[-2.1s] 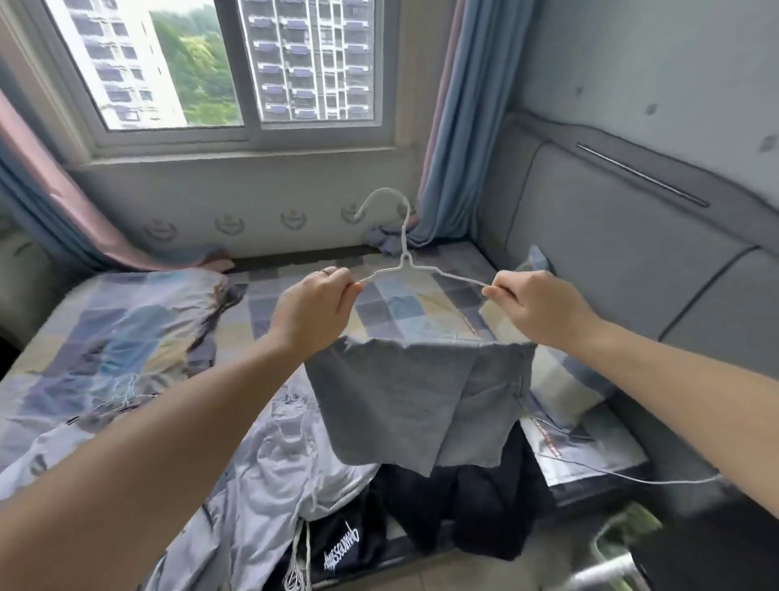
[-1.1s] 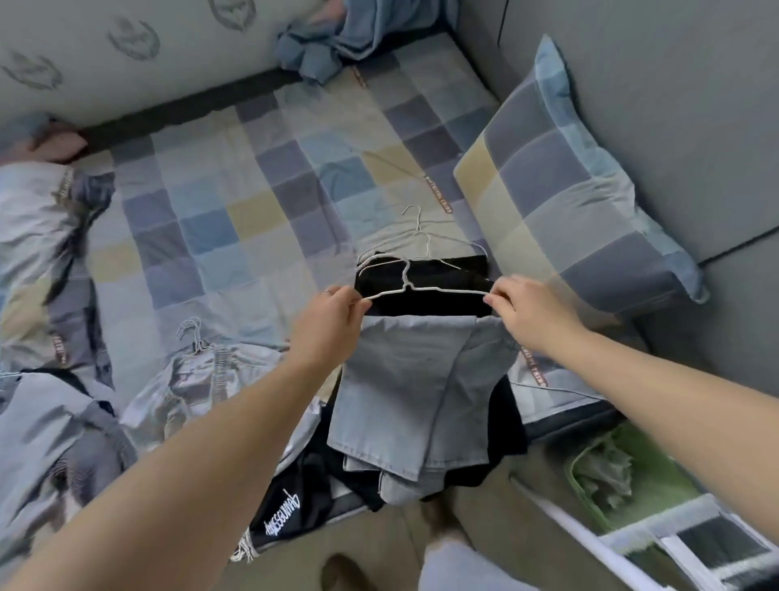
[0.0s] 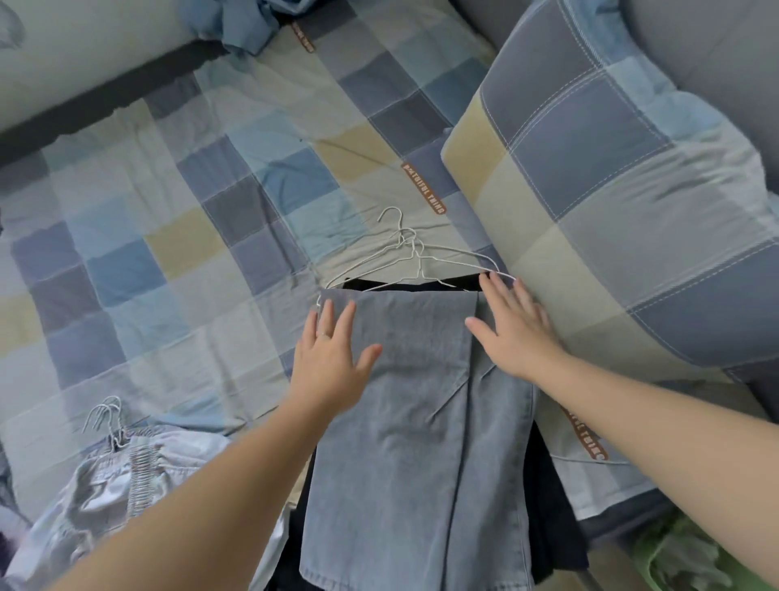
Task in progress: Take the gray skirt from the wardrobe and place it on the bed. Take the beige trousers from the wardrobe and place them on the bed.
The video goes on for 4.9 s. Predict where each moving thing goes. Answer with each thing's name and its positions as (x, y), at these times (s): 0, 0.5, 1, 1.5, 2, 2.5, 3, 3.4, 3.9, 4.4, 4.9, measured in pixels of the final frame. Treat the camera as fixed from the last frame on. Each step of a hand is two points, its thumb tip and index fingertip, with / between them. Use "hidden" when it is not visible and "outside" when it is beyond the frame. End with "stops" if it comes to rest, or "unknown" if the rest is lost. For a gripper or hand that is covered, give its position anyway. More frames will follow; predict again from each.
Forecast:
left hand: (375, 342)/(346, 300) (308, 519)/(276, 436) unknown
right hand: (469, 316)/(484, 274) (434, 514)/(455, 425) unknown

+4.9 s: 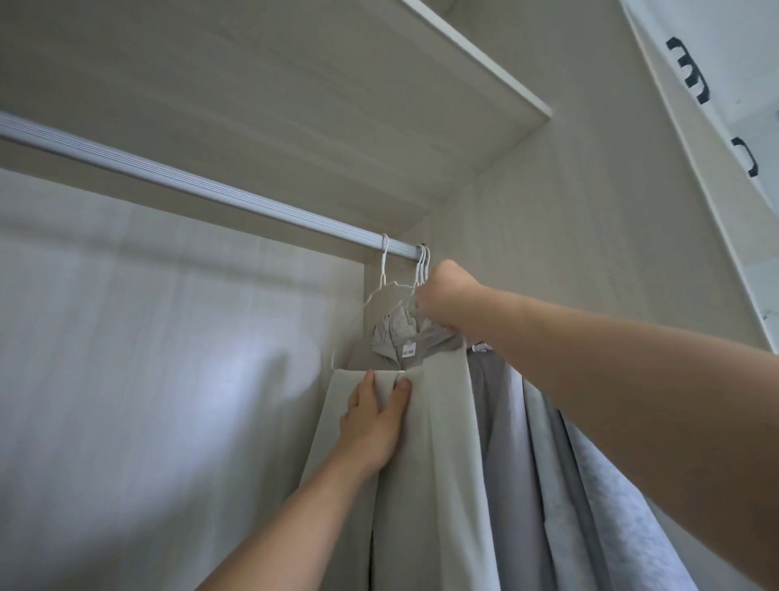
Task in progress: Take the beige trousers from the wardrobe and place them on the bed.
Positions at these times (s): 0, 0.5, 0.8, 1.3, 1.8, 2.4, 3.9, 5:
beige trousers on hanger: (408, 481) (385, 478) (423, 506) outside hidden hidden hidden hidden
left hand: (402, 378)/(369, 368) (395, 362)/(359, 349) (395, 350)/(350, 317) (564, 288)/(535, 275) unknown
right hand: (424, 292)/(427, 295) (432, 265)/(428, 276) (487, 266)/(479, 285) outside unknown

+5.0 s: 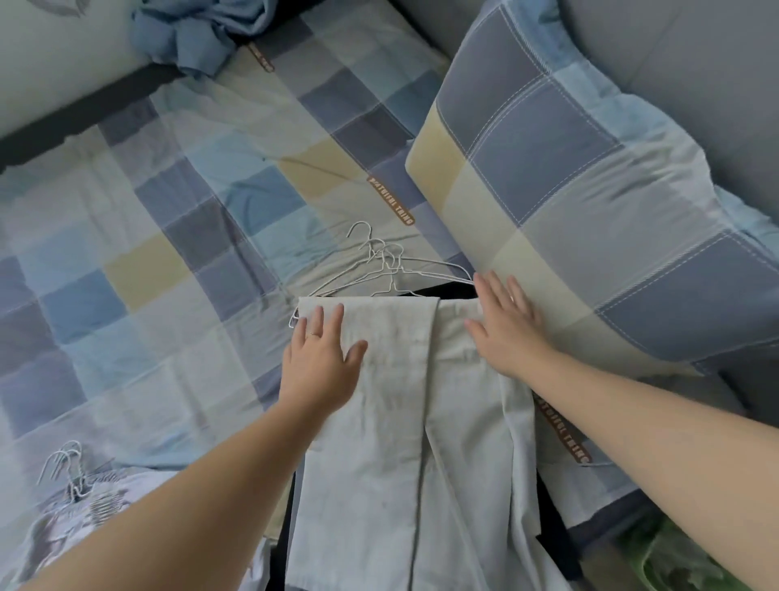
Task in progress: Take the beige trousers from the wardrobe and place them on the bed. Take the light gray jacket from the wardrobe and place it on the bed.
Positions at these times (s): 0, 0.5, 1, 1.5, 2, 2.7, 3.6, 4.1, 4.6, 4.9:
left hand: (360, 337)/(335, 302) (284, 558)/(253, 466) unknown
right hand: (466, 316)/(479, 274) (429, 539)/(436, 446) unknown

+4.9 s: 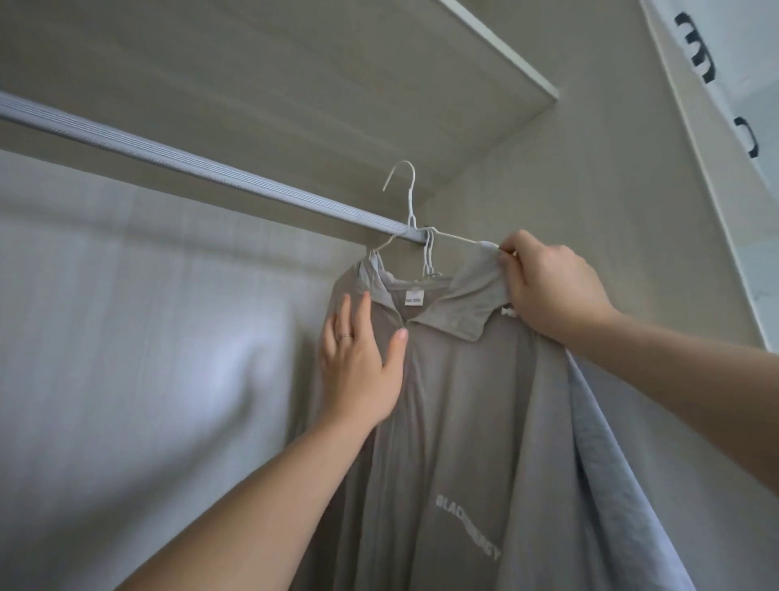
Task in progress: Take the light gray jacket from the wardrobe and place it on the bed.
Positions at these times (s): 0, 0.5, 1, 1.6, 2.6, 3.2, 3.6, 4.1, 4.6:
light gray zip jacket on hanger: (444, 445) (685, 459) hidden hidden hidden hidden hidden hidden hidden
left hand: (398, 328)/(363, 290) (519, 231)/(483, 204) outside unknown
right hand: (504, 252)/(507, 253) outside unknown

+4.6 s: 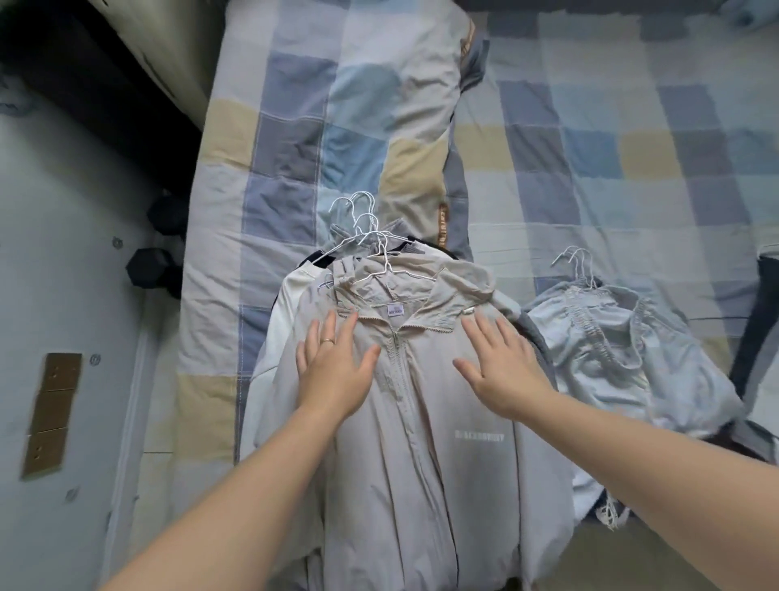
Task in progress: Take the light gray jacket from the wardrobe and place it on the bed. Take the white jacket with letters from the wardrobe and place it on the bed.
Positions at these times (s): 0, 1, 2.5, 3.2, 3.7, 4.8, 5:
left hand: (373, 343)/(353, 310) outside unknown
right hand: (457, 355)/(466, 315) outside unknown

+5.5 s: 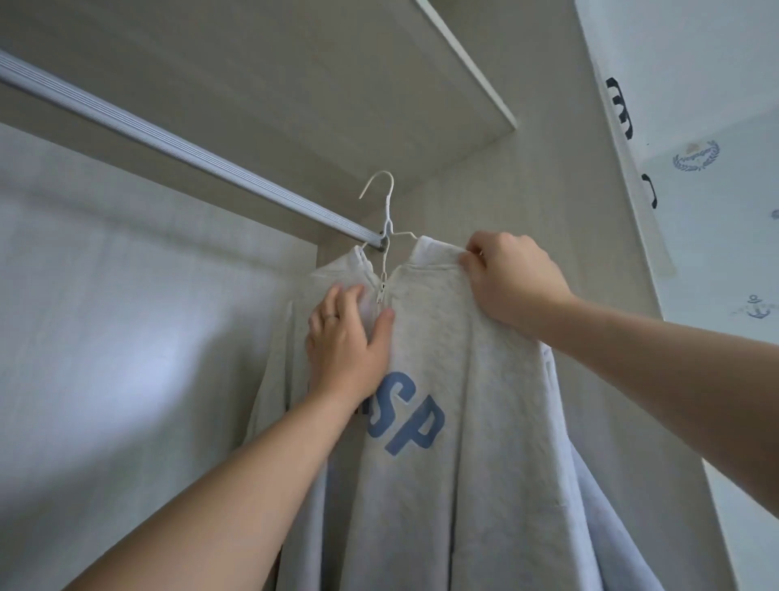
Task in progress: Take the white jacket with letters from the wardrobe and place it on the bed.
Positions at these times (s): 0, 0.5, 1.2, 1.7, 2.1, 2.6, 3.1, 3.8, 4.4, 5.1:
white jacket with blue letters on hanger: (414, 445) (666, 524) hidden hidden hidden hidden hidden hidden hidden hidden
left hand: (385, 308)/(358, 284) (537, 258)/(528, 281) outside unknown
right hand: (467, 249)/(470, 262) outside unknown

